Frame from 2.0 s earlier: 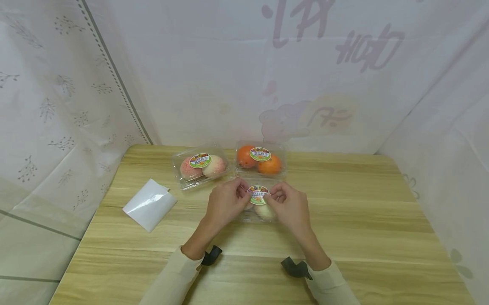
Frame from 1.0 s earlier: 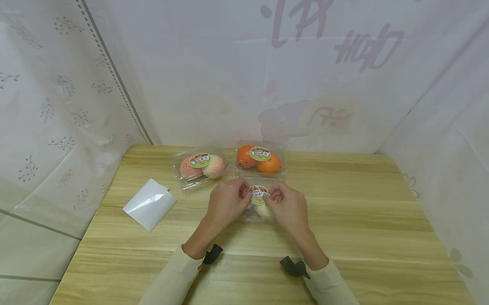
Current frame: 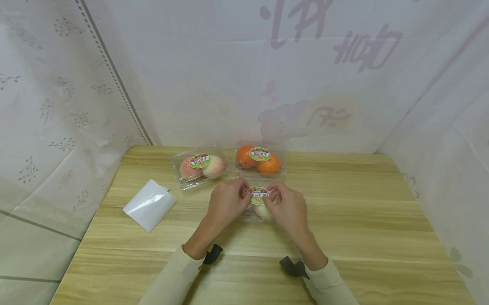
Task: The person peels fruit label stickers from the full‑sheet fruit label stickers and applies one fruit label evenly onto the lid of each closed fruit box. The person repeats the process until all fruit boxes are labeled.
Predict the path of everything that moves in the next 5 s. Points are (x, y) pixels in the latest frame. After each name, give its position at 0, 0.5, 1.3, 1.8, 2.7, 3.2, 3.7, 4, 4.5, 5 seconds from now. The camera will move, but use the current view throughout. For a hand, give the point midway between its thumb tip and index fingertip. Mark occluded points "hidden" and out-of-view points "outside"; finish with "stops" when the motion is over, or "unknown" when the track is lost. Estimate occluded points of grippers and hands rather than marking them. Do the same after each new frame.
left hand: (256, 192) (256, 192) (256, 192) (256, 192) (256, 192) (254, 193) (243, 193) (238, 195) (240, 199) (243, 203)
right hand: (275, 195) (272, 195) (270, 196) (271, 196) (277, 196) (279, 196) (286, 197) (289, 196) (289, 205) (291, 210)

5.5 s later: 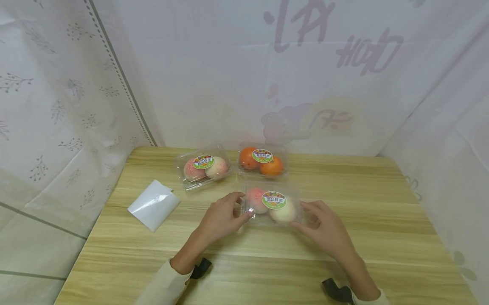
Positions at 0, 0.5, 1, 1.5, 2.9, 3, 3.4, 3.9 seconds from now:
oval fruit label sticker: (274, 200) (287, 202) (299, 205) (311, 205) (324, 188) (324, 186) (325, 182) (327, 176)
clear plastic box of peaches: (271, 206) (284, 208) (296, 211) (307, 211) (321, 194) (321, 192) (322, 188) (324, 182)
left hand: (256, 205) (270, 208) (281, 213) (292, 213) (305, 190) (305, 188) (306, 182) (309, 177)
right hand: (304, 215) (318, 219) (331, 221) (343, 223) (355, 207) (355, 205) (356, 201) (357, 194)

